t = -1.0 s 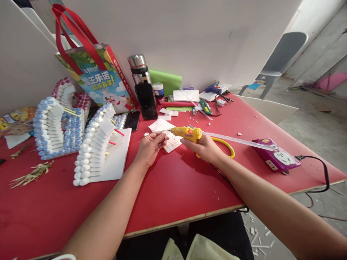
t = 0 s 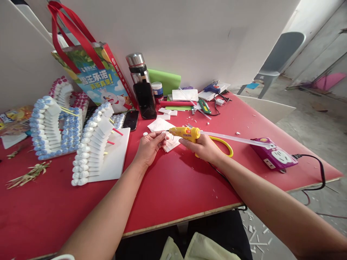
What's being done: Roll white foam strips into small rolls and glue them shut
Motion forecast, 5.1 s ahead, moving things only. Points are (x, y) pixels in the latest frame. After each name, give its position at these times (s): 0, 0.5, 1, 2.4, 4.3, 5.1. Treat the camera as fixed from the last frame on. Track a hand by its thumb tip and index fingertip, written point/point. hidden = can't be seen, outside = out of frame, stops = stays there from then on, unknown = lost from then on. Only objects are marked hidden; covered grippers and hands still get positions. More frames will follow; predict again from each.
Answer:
yellow hot glue gun: (188, 134) (188, 135) (193, 130) (190, 135) (227, 124) (227, 127)
right hand: (181, 141)/(185, 145) (181, 141)/(187, 147) (185, 136)/(192, 144) (182, 141)/(189, 146) (219, 126)/(228, 135) (235, 144)/(242, 147)

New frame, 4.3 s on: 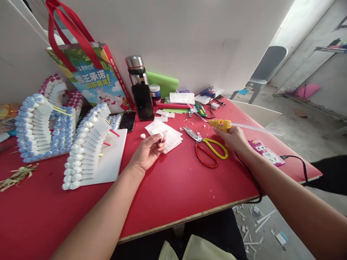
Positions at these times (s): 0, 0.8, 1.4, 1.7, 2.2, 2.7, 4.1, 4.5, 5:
small white foam roll: (163, 136) (162, 137) (165, 138) (167, 139) stops
left hand: (161, 136)/(162, 137) (161, 137)/(162, 138) (167, 141)/(166, 138) (170, 141)/(169, 138) (170, 141)/(170, 138) (172, 141)/(171, 139) (173, 141)/(171, 140) (174, 141)/(169, 141) (175, 142)/(167, 141)
right hand: (215, 129)/(223, 137) (230, 146)/(236, 149) (176, 139)/(168, 136) (176, 139)/(171, 137) (175, 138)/(173, 139) (177, 138)/(174, 139) (179, 139)/(173, 142) (179, 140)/(171, 141) (179, 142)/(170, 141)

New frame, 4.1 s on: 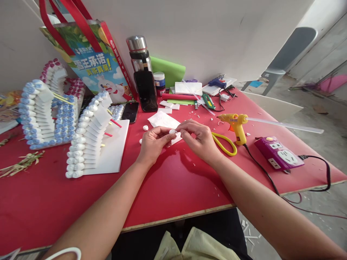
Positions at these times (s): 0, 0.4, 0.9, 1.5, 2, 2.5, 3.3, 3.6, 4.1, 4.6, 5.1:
right hand: (183, 132)/(176, 135) (183, 134)/(174, 134) (183, 135)/(173, 134) (182, 136)/(171, 134) (181, 136)/(170, 133) (183, 132)/(174, 122) (179, 135)/(169, 132) (179, 136)/(169, 133) (181, 134)/(173, 131) (179, 136)/(172, 133) (179, 137)/(172, 135)

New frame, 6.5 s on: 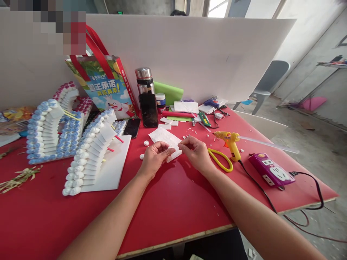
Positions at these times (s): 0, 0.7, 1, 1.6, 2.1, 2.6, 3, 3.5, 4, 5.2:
left hand: (176, 149)/(169, 149) (176, 148)/(170, 149) (177, 149)/(170, 149) (173, 148)/(171, 144) (174, 149)/(172, 144) (175, 150)/(172, 147) (177, 151)/(172, 147) (172, 147)/(169, 143) (172, 149)/(169, 146) (175, 152)/(176, 147)
right hand: (179, 145)/(181, 149) (181, 143)/(177, 143) (178, 145)/(179, 149) (180, 147)/(175, 144) (179, 148)/(175, 145) (179, 152)/(174, 149) (180, 153)/(173, 150) (180, 148)/(177, 148) (205, 148)/(204, 152) (197, 173)/(201, 155)

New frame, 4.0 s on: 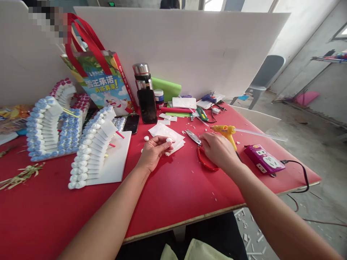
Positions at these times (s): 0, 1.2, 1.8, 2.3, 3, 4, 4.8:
small white foam roll: (169, 141) (175, 142) (174, 144) (173, 144) (175, 145) (177, 146) (173, 141)
red-handled scissors: (202, 150) (203, 155) (196, 158) (196, 158) (200, 159) (200, 160) (201, 157)
left hand: (171, 142)/(168, 140) (175, 145)/(175, 140) (176, 146)/(177, 142) (176, 146)/(177, 144) (178, 148)/(176, 142) (179, 148)/(178, 144) (174, 144)/(172, 141)
right hand: (203, 141)/(202, 145) (195, 164)/(199, 148) (189, 164)/(193, 151) (190, 163)/(194, 153) (194, 169)/(198, 151) (197, 164)/(200, 154) (193, 166)/(198, 151)

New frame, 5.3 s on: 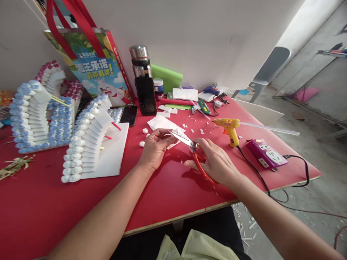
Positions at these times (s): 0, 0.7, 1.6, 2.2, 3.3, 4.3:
small white foam roll: (173, 134) (175, 135) (177, 133) (178, 135) (180, 136) (176, 132)
red-handled scissors: (196, 152) (194, 152) (208, 147) (200, 153) (206, 150) (198, 153)
left hand: (176, 137)/(171, 133) (179, 140)/(173, 134) (178, 137)/(177, 132) (180, 140)/(179, 135) (180, 141)/(180, 132) (175, 135)/(173, 130)
right hand: (187, 161)/(193, 147) (186, 158)/(192, 147) (195, 153)/(201, 140) (190, 161)/(196, 146) (198, 152)/(204, 150) (188, 160)/(195, 148)

